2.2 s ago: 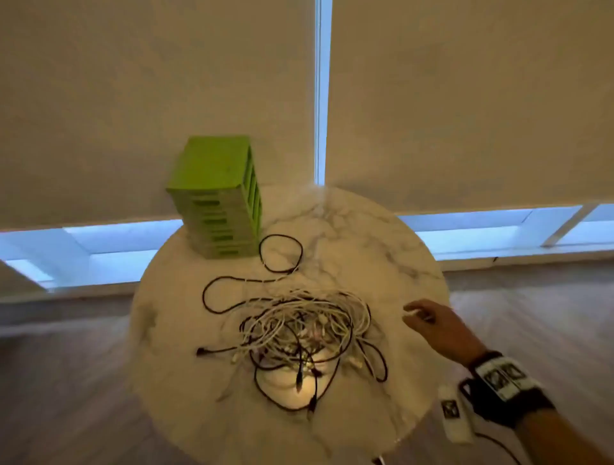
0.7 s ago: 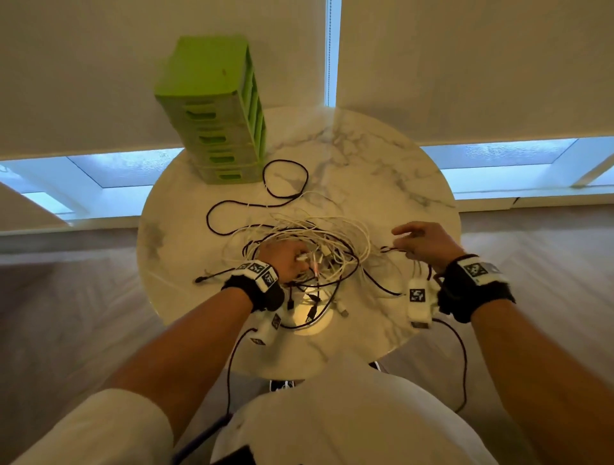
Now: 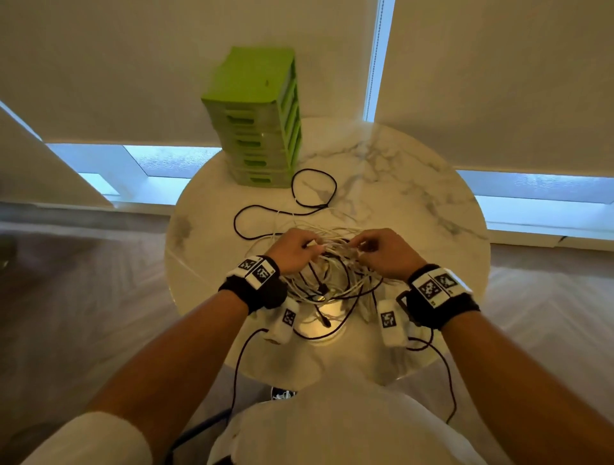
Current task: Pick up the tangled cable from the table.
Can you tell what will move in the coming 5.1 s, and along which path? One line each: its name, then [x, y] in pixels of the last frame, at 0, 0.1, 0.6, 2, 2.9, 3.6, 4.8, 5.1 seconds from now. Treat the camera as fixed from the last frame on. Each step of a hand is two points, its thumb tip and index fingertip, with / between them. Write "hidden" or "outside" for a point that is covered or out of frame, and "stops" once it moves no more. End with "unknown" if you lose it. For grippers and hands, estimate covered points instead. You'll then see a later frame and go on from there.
tangled black and white cables: [326, 268] [326, 261] [320, 247] [324, 244] [334, 221] [331, 212] [330, 219] [329, 218]
pale pink cable: hidden hidden [380, 182] [292, 144] [326, 179] [271, 155] [275, 154] [279, 155]
left hand: [324, 248]/[323, 255] [311, 238]/[311, 242] [297, 224]/[297, 228] [291, 103]/[300, 112] [339, 182]/[340, 179] [293, 161]/[296, 163] [294, 154]/[295, 160] [299, 159]/[301, 163]
right hand: [356, 256]/[346, 252] [369, 234]/[361, 228] [416, 140]/[406, 139] [351, 218]/[350, 219] [338, 177]/[340, 162] [357, 166]/[355, 170] [344, 170]/[338, 174] [337, 170]/[332, 177]

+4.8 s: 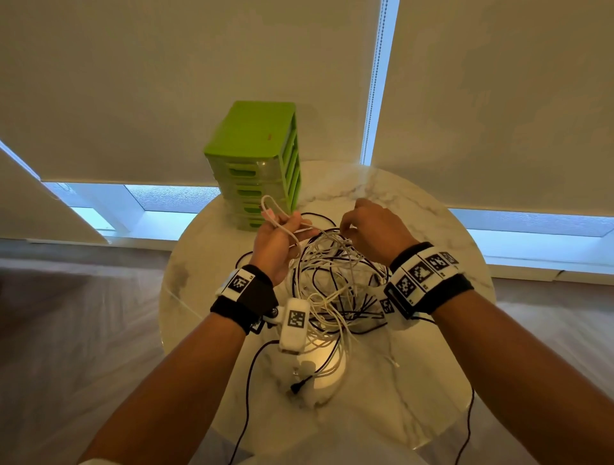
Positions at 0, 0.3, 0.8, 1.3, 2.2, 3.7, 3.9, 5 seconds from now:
tangled black and white cables: [334, 278] [333, 277] [343, 275] [336, 281] [341, 282] [348, 277] [349, 272] [346, 280]
pale pink cable: [278, 213] [282, 214] [360, 195] [320, 222] [350, 203] [342, 219] [342, 217] [349, 186]
left hand: [297, 212]/[299, 219] [302, 217]/[304, 222] [323, 251]/[329, 260] [325, 227]/[331, 233] [310, 219]/[323, 228] [356, 224]/[358, 222] [344, 213]/[351, 222] [349, 226]/[351, 213]
right hand: [347, 227]/[341, 230] [340, 227]/[335, 233] [390, 182]/[381, 179] [337, 217]/[335, 217] [368, 200]/[364, 203] [355, 195]/[346, 194] [349, 203]/[347, 193] [358, 175]/[349, 184]

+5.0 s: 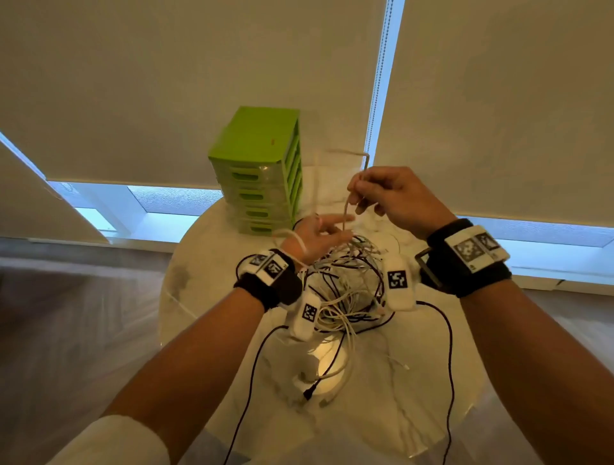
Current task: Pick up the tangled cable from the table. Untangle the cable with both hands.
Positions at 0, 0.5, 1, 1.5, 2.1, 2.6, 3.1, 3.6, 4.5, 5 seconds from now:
tangled black and white cables: [345, 286] [349, 287] [349, 281] [356, 283] [383, 294] [383, 294] [383, 294] [383, 294] [341, 283] [332, 289]
pale pink cable: [350, 192] [414, 179] [358, 143] [368, 209] [475, 238] [458, 278] [472, 290] [445, 308] [322, 359] [328, 368]
left hand: [349, 232]/[352, 219] [345, 219]/[350, 233] [287, 185]/[297, 193] [369, 214]/[376, 214] [436, 210]/[446, 238] [447, 206]/[474, 238] [441, 201]/[456, 225] [384, 228]/[392, 237] [284, 263]/[295, 269] [308, 239]/[316, 241]
right hand: [359, 182]/[350, 191] [365, 243]/[368, 223] [389, 252]/[392, 255] [385, 207]/[378, 193] [529, 250]/[548, 222] [464, 301]/[451, 304] [477, 322]/[486, 323] [466, 328]/[462, 338] [366, 280]/[363, 282] [338, 257]/[347, 248]

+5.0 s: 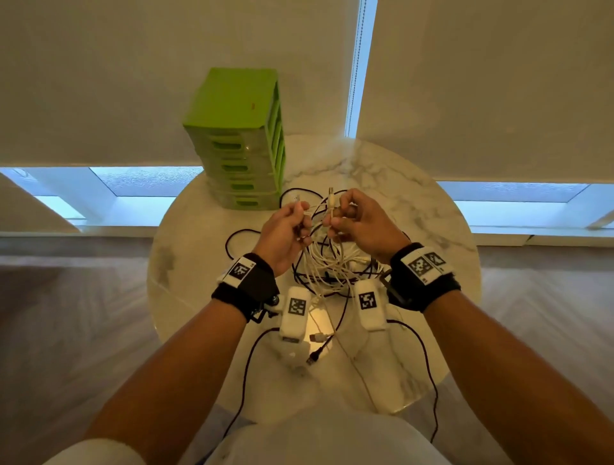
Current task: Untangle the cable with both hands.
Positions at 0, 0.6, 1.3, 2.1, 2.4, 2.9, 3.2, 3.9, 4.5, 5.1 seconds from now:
tangled black and white cables: [331, 254] [328, 263] [333, 264] [332, 263] [336, 244] [331, 244] [325, 254] [320, 260] [332, 253] [328, 261]
pale pink cable: [331, 331] [343, 337] [349, 340] [350, 332] [340, 332] [331, 332] [305, 365] [317, 367] [338, 340] [340, 342]
white USB cable: [331, 206] [317, 214] [320, 220] [308, 203] [288, 225] [275, 229] [299, 224] [266, 227] [220, 206] [228, 198]
left hand: [301, 206]/[310, 208] [310, 210]/[322, 214] [317, 211]/[331, 215] [306, 197]/[318, 199] [280, 184]/[290, 183] [276, 184]/[282, 170] [309, 222]/[313, 217] [304, 202]/[314, 211] [261, 172]/[276, 177] [270, 165]/[284, 169]
right hand: [334, 221]/[343, 212] [318, 234]/[322, 229] [328, 205]/[321, 193] [323, 214]/[316, 198] [336, 281]/[323, 264] [326, 254]/[321, 256] [325, 226]/[317, 227] [319, 236]/[317, 229] [362, 200]/[369, 210] [323, 209]/[319, 208]

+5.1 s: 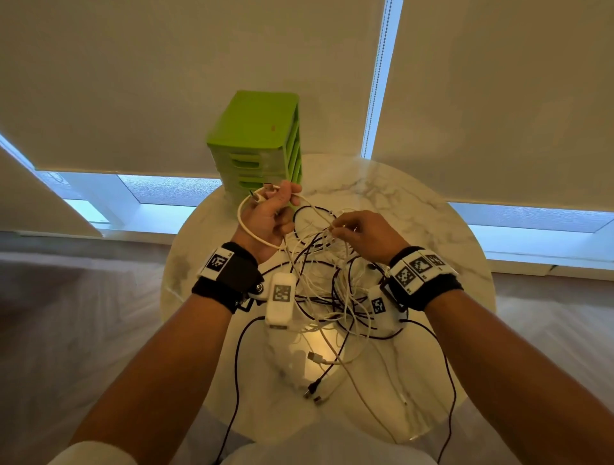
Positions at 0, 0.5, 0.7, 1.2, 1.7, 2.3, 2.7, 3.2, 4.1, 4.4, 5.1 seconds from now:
tangled black and white cables: [336, 283] [347, 282] [348, 281] [339, 281] [346, 280] [347, 280] [340, 284] [352, 275] [345, 275] [348, 288] [348, 288]
pale pink cable: [343, 366] [331, 392] [332, 389] [346, 367] [350, 366] [334, 401] [337, 381] [357, 364] [346, 382] [344, 382] [408, 348]
white USB cable: [242, 216] [281, 188] [306, 186] [225, 157] [231, 153] [269, 127] [232, 193] [225, 178] [261, 91] [303, 145] [380, 240]
left hand: [285, 185]/[297, 191] [336, 221]/[340, 217] [338, 218]/[344, 215] [289, 189]/[296, 191] [295, 183]/[303, 180] [333, 215]/[338, 223] [301, 198]/[312, 203] [295, 167]/[307, 168] [315, 236]/[318, 234] [296, 227]/[295, 222] [375, 161]/[391, 164]
right hand: [333, 230]/[330, 229] [331, 198]/[321, 197] [343, 180]/[335, 176] [347, 222]/[346, 232] [339, 224]/[337, 205] [323, 173]/[319, 181] [332, 230]/[334, 240] [362, 223]/[371, 209] [350, 135]/[343, 145] [393, 170]/[391, 176] [458, 190]/[453, 181]

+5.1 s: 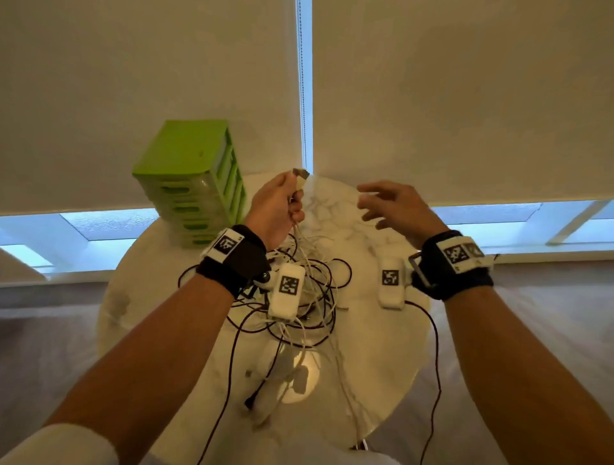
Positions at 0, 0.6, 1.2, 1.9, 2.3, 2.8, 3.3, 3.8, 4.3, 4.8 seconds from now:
pale pink cable: [336, 350] [381, 256] [419, 271] [426, 263] [403, 246] [403, 259] [402, 278] [394, 277] [356, 293] [298, 280]
white USB cable: [302, 249] [374, 244] [415, 232] [429, 261] [406, 247] [406, 257] [406, 279] [398, 278] [359, 293] [301, 279]
left hand: [288, 177]/[302, 179] [360, 153]/[372, 168] [384, 166]/[386, 183] [402, 170]/[413, 183] [378, 173]/[389, 188] [386, 188]/[389, 204] [400, 196]/[411, 215] [384, 185]/[403, 219] [352, 231]/[358, 235] [255, 228]/[263, 247]
right hand: [364, 196]/[360, 189] [375, 256]/[375, 267] [433, 252]/[423, 254] [416, 254]/[402, 254] [415, 244]/[400, 265] [403, 250]/[396, 260] [405, 197]/[394, 190] [396, 195]/[387, 186] [347, 214]/[341, 201] [310, 288]/[304, 303]

